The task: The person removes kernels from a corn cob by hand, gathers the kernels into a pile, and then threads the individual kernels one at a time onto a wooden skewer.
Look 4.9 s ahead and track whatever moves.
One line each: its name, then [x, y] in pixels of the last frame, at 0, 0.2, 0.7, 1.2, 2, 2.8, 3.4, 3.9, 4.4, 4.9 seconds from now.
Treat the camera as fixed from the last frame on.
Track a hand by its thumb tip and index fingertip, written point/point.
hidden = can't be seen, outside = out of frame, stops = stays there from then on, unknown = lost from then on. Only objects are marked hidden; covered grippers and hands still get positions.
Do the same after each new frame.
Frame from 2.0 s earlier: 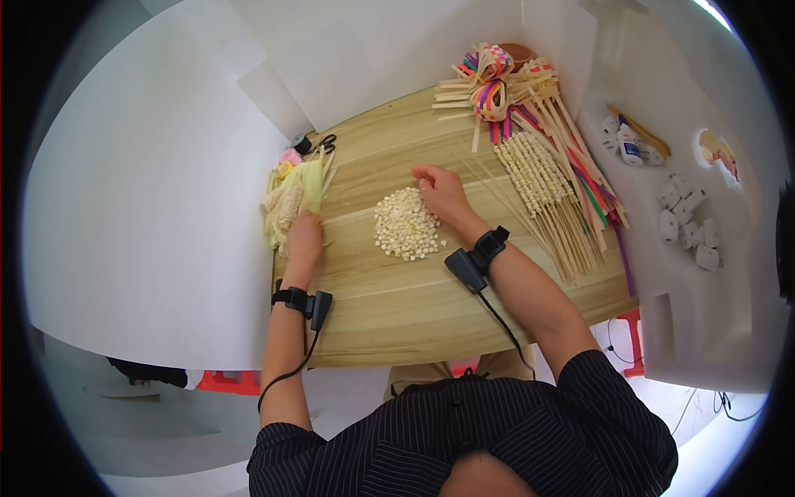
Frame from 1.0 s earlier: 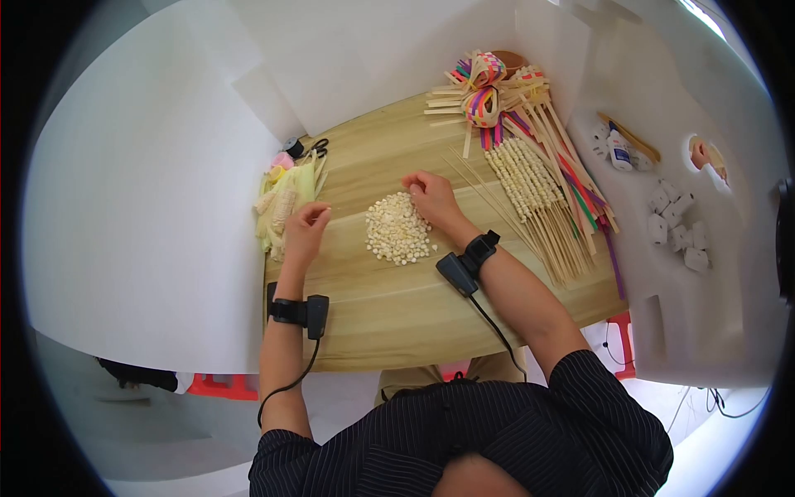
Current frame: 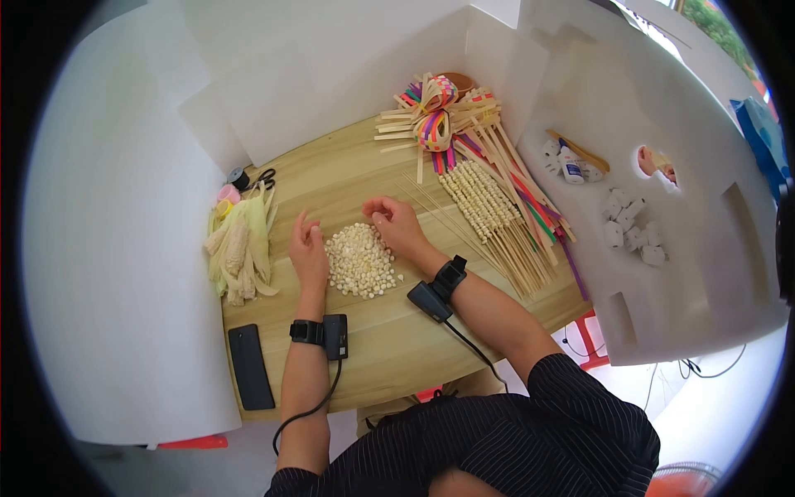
bunch of bare wooden skewers: [457, 234] [457, 234] [448, 226] [442, 230] [442, 230] [442, 230] [442, 230] [446, 232] [444, 230] [436, 238]
left hand: [315, 228]/[305, 212] [310, 227]/[301, 214] [300, 228]/[286, 214] [304, 226]/[291, 213] [301, 223]/[295, 210] [325, 219]/[323, 202] [313, 220]/[307, 205] [289, 226]/[281, 215] stops
right hand: [374, 214]/[366, 207] [386, 210]/[384, 200] [437, 217]/[440, 216] [374, 275]/[369, 238] [341, 278]/[331, 244] [345, 230]/[350, 206] [371, 229]/[374, 219] [413, 213]/[408, 205] [429, 210]/[425, 209] [437, 208]/[436, 206]

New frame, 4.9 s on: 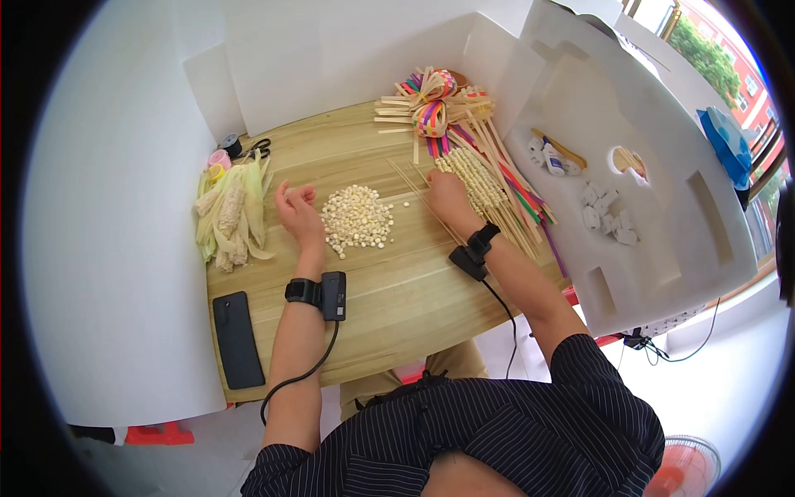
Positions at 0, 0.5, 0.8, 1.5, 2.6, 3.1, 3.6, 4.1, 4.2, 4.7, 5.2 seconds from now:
wooden skewer: [453, 214] [442, 229] [397, 241] [407, 233] [405, 229] [395, 249] [389, 254] [384, 260] stops
single corn kernel: hidden hidden hidden hidden [342, 256] [329, 229] [317, 201] [310, 196] [313, 195] [317, 196] [321, 196]
left hand: [292, 189]/[288, 180] [293, 190]/[290, 181] [297, 189]/[293, 179] [311, 189]/[308, 180] [322, 195]/[318, 189] [342, 256]/[333, 256] [316, 204]/[319, 203] [311, 200]/[307, 194] [313, 201]/[308, 193] [318, 202]/[316, 193] [321, 202]/[318, 193]
right hand: [435, 186]/[433, 184] [420, 201]/[422, 197] [379, 199]/[378, 187] [393, 191]/[392, 175] [403, 189]/[398, 186] [376, 210]/[365, 196] [367, 220]/[358, 214] [359, 236]/[352, 229] stops

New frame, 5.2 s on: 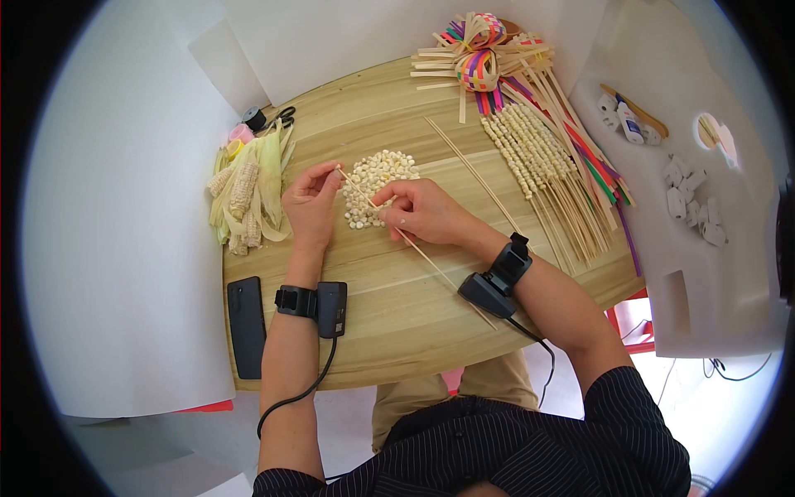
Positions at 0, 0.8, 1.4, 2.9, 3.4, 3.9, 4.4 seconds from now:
wooden skewer: [416, 247] [416, 246] [392, 217] [394, 172] [382, 173] [367, 175] [384, 170]
single corn kernel: [338, 166] [338, 165] [291, 165] [295, 166] [346, 166] [377, 176] [391, 171]
left hand: [337, 173]/[334, 163] [337, 172]/[335, 162] [291, 170]/[287, 164] [289, 167]/[298, 157] [342, 170]/[353, 160] [373, 178]/[382, 171] [359, 176]/[361, 171]
right hand: [384, 216]/[376, 209] [378, 210]/[373, 199] [381, 224]/[370, 210] [415, 175]/[418, 175] [405, 181]/[410, 180] [399, 182]/[399, 180] [402, 178]/[405, 177]

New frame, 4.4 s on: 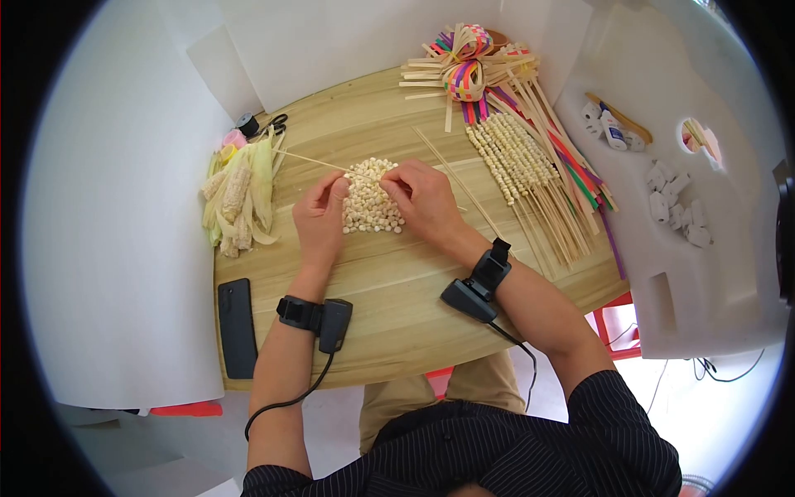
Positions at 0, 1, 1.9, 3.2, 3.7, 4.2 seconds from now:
wooden skewer: [370, 176] [417, 173] [418, 174] [376, 185] stops
single corn kernel: [376, 178] [408, 169] [408, 168] hidden hidden hidden
left hand: [346, 182]/[348, 177] [331, 197]/[328, 191] [378, 190]/[376, 187] [278, 174]/[285, 167] stops
right hand: [387, 184]/[390, 183] [418, 173]/[420, 175] [418, 173]/[420, 175] [390, 191]/[390, 188] stops

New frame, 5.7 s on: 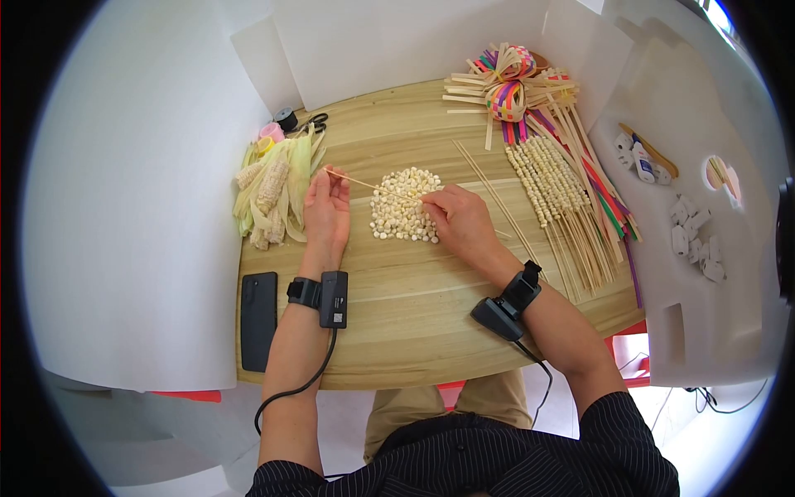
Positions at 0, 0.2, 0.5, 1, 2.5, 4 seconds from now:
wooden skewer: [420, 201] [421, 200] [416, 197] [418, 191] [419, 193] [438, 180]
single corn kernel: [328, 170] [330, 169] [367, 172] [400, 183] [408, 189] [428, 174]
left hand: [321, 172]/[330, 167] [324, 172]/[334, 167] [359, 174]/[370, 172] [394, 184]/[405, 183] [400, 190]/[407, 186] [370, 193]/[372, 186]
right hand: [429, 206]/[427, 203] [429, 206]/[428, 202] [428, 203]/[428, 198] [430, 199]/[430, 195] [428, 201]/[431, 196] [446, 189]/[449, 188]

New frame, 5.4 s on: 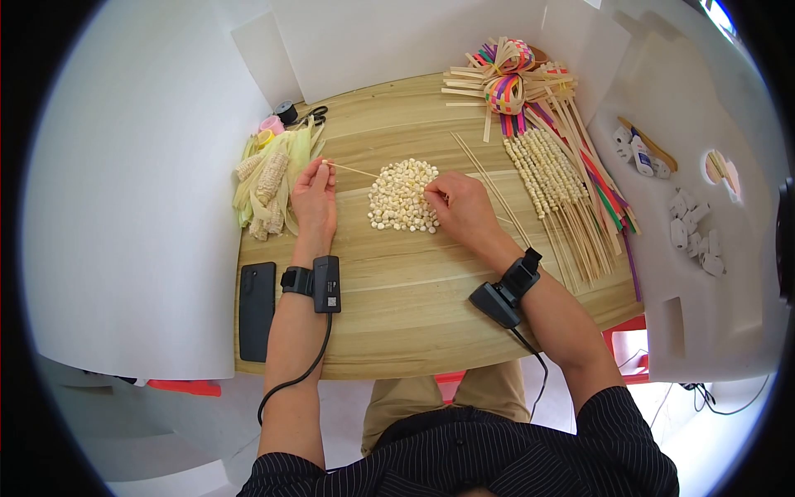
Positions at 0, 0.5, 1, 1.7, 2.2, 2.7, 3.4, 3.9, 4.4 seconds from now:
wooden skewer: [416, 188] [417, 188] [417, 191] [418, 193] [418, 193] [418, 186] [422, 184] [422, 184] [445, 171]
single corn kernel: [324, 162] [327, 162] [323, 162] [324, 161] [329, 160] [372, 165] [399, 174] [412, 180] [431, 160]
left hand: [323, 166]/[322, 157] [326, 166]/[324, 158] [324, 164]/[322, 159] [326, 166]/[322, 160] [329, 164]/[325, 159] [372, 171]/[371, 164] [395, 185]/[397, 175] [407, 189]/[411, 178] [364, 184]/[365, 175]
right hand: [430, 194]/[433, 195] [430, 195]/[433, 196] [428, 196]/[431, 197] [429, 197]/[430, 200] [429, 197]/[431, 200] [428, 192]/[431, 192] [430, 191]/[433, 189] [429, 189]/[432, 188] [450, 177]/[450, 177]

